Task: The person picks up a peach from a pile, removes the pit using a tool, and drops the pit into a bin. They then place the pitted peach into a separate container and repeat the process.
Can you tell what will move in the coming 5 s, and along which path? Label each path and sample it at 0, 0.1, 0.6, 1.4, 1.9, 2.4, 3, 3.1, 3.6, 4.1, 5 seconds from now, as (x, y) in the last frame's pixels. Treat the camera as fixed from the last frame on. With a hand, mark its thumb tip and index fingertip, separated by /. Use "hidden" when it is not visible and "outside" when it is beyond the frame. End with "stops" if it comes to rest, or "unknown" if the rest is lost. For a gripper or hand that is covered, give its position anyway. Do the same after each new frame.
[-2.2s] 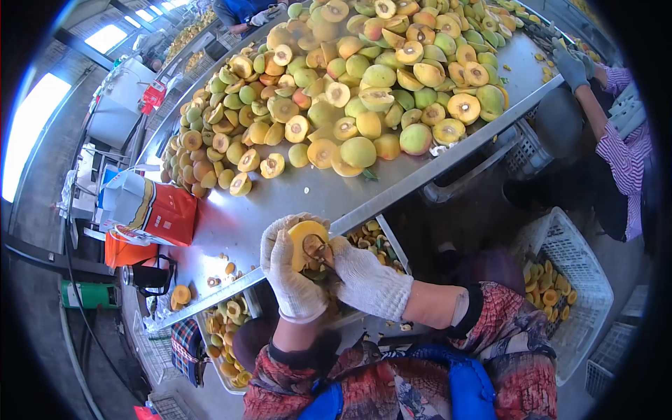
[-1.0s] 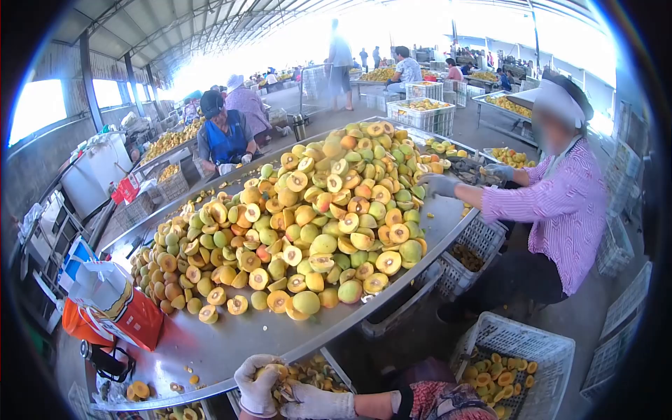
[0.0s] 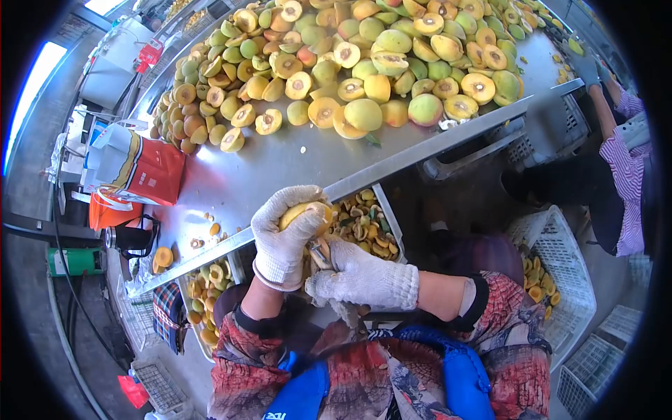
metal pitting tool with wooden handle: (319, 253) (319, 254) (321, 267) (315, 269) (316, 271) (311, 270) (317, 276) (315, 269) (317, 253) (329, 240) (297, 268)
yellow peach half: (307, 216) (306, 219) (307, 233) (305, 235) (304, 240) (305, 240) (316, 244) (316, 237) (306, 217) (256, 225) hidden
left hand: (320, 210)/(316, 195) (322, 214)/(317, 197) (320, 232)/(322, 209) (315, 232)/(319, 210) (294, 236)/(304, 210) (290, 233)/(316, 212) (294, 236)/(319, 214) (287, 226)/(314, 206) (277, 205)/(298, 192) (233, 215)/(249, 199) (225, 308)/(210, 298)
right hand: (310, 286)/(306, 273) (311, 291)/(308, 283) (318, 303)/(313, 304) (311, 310)/(312, 307) (311, 309)/(309, 310) (313, 310)/(310, 309) (316, 315)/(313, 317) (312, 312)/(309, 310) (320, 270)/(312, 248) (353, 242)/(358, 235) (299, 280)/(298, 268)

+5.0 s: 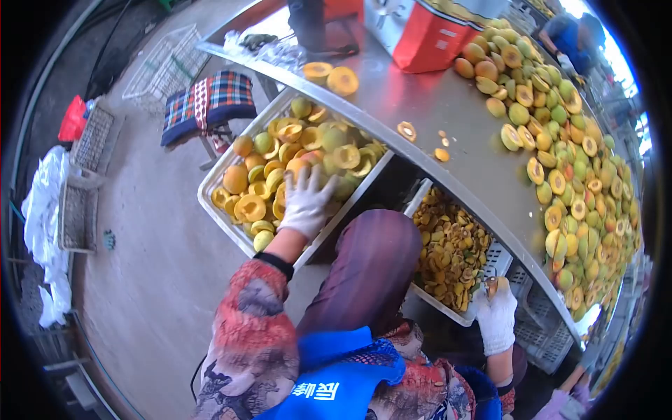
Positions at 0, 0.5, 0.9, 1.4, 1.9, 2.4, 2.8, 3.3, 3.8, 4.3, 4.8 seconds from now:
metal pitting tool with wooden handle: (495, 286) (485, 265) (482, 255) (478, 245) (473, 252) (477, 254) (477, 254) (483, 270) (474, 258) (471, 253) (480, 270)
left hand: (328, 200)/(331, 174) (315, 126)/(319, 109) (322, 135)/(334, 112) (332, 115)/(328, 100) (341, 168)/(356, 143) (371, 137)/(379, 129) (379, 149)/(385, 143) (328, 133)/(329, 129) (303, 116)/(305, 105) (311, 123)/(315, 115) (306, 175)/(302, 149)
right hand: (484, 293)/(492, 285) (473, 274)/(481, 265) (472, 265)/(479, 252) (472, 257)/(476, 243) (464, 263)/(470, 251) (466, 263)/(472, 254) (463, 262)/(471, 254) (473, 278)/(479, 268) (464, 266)/(471, 259) (463, 261)/(468, 253) (467, 276)/(477, 271)

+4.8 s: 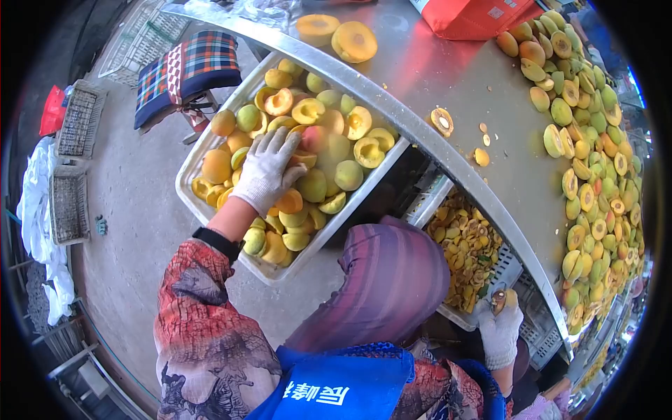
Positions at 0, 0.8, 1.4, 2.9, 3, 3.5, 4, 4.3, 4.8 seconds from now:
metal pitting tool with wooden handle: (500, 300) (503, 337) (499, 337) (500, 318) (503, 313) (506, 312) (505, 295) (494, 297) (488, 296)
left hand: (302, 167)/(296, 132) (283, 278)/(285, 266) (261, 227)/(249, 202) (386, 143)/(381, 112) (389, 141)/(385, 123) (332, 99)/(326, 91) (314, 93)/(312, 79) (222, 140)/(221, 117) (229, 132)/(217, 123)
right hand: (485, 305)/(496, 300) (489, 342)/(498, 337) (487, 340)/(498, 331) (487, 322)/(495, 319) (489, 318)/(498, 314) (496, 319)/(504, 311) (491, 307)/(498, 293) (485, 307)/(491, 298) (479, 305)/(486, 299)

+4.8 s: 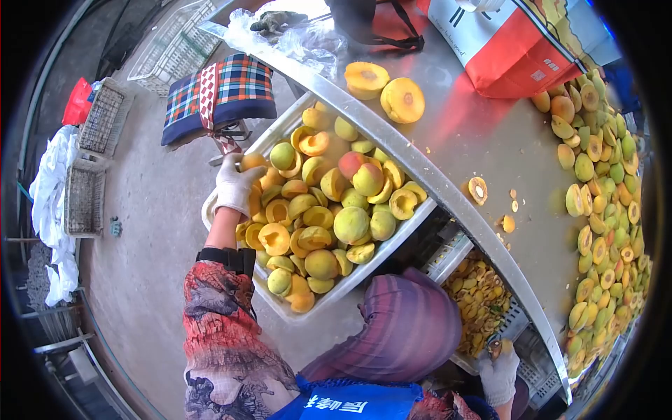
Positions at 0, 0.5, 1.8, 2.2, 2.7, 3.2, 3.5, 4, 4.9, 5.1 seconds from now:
metal pitting tool with wooden handle: (497, 349) (498, 346) (504, 357) (503, 354) (503, 359) (504, 377) (500, 388) (494, 383) (504, 381) (506, 393)
left hand: (263, 170)/(250, 158) (271, 179)/(256, 153) (407, 191)/(408, 186) (405, 168)/(403, 160) (409, 208)/(406, 187) (396, 236)/(397, 209) (392, 241)/(389, 211) (257, 206)/(244, 182) (345, 227)/(340, 201) (349, 229)/(341, 200)
right hand: (487, 357)/(494, 351) (487, 354)/(497, 346) (493, 364)/(501, 354) (491, 359)/(500, 351) (492, 365)/(501, 355) (490, 384)/(500, 377) (488, 393)/(498, 386) (483, 387)/(493, 381) (492, 386)/(503, 379) (494, 400)/(506, 392)

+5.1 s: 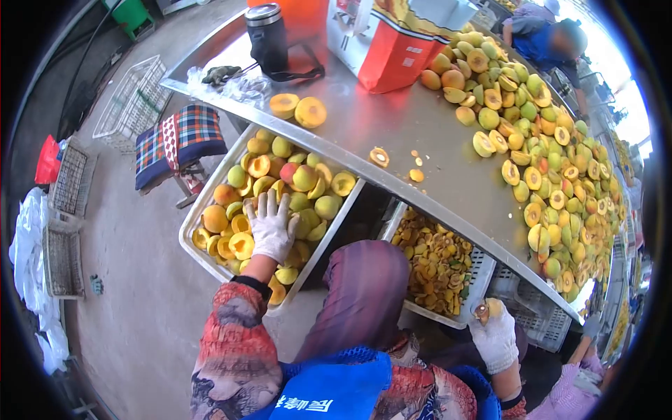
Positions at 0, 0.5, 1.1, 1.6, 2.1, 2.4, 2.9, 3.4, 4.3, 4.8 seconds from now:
metal pitting tool with wooden handle: (483, 312) (496, 309) (526, 254) (556, 257) (538, 270) (531, 286) (512, 289) (510, 301) (500, 300) (522, 292)
yellow-green peach half: (483, 144) (483, 144) (483, 144) (516, 178) (543, 269) (537, 274) (523, 282) (542, 296) (524, 290) (545, 286)
left hand: (295, 216)/(284, 195) (330, 226)/(319, 203) (498, 133)/(493, 111) (520, 184)/(517, 168) (555, 232)/(550, 247) (552, 236)/(544, 255) (537, 247)/(530, 262) (561, 269)/(542, 278) (532, 280)/(526, 279) (551, 284)/(547, 275)
right hand: (475, 322)/(482, 311) (488, 322)/(496, 308) (522, 266)/(524, 254) (551, 266)/(554, 258) (532, 279)/(534, 267) (523, 298)/(531, 285) (504, 307)/(513, 285) (504, 315)/(509, 296) (495, 314)/(496, 295) (517, 304)/(519, 292)

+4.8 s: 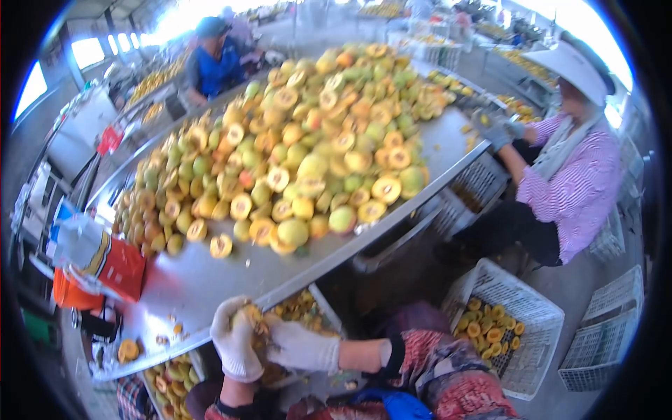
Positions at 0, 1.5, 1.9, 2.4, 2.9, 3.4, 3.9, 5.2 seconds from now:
metal pitting tool with wooden handle: (262, 331) hidden (271, 351) (272, 348) (272, 355) (268, 335) (265, 324) (269, 336)
yellow-green peach half: (250, 318) (266, 345) (258, 330) (260, 322) (258, 337) (258, 321) (256, 322) hidden
left hand: (248, 313)/(246, 305) (267, 342)/(271, 332) (268, 333)/(269, 320) (280, 330)/(279, 322) (268, 335)/(277, 327) (242, 303)/(259, 304) (237, 297)/(254, 302) outside
right hand: (263, 347)/(264, 332) (257, 363)/(252, 352) (270, 375)/(265, 371) (269, 369)/(267, 366) (275, 375)/(274, 378) (270, 349)/(274, 332) (280, 326)/(279, 319) (274, 342)/(267, 333)

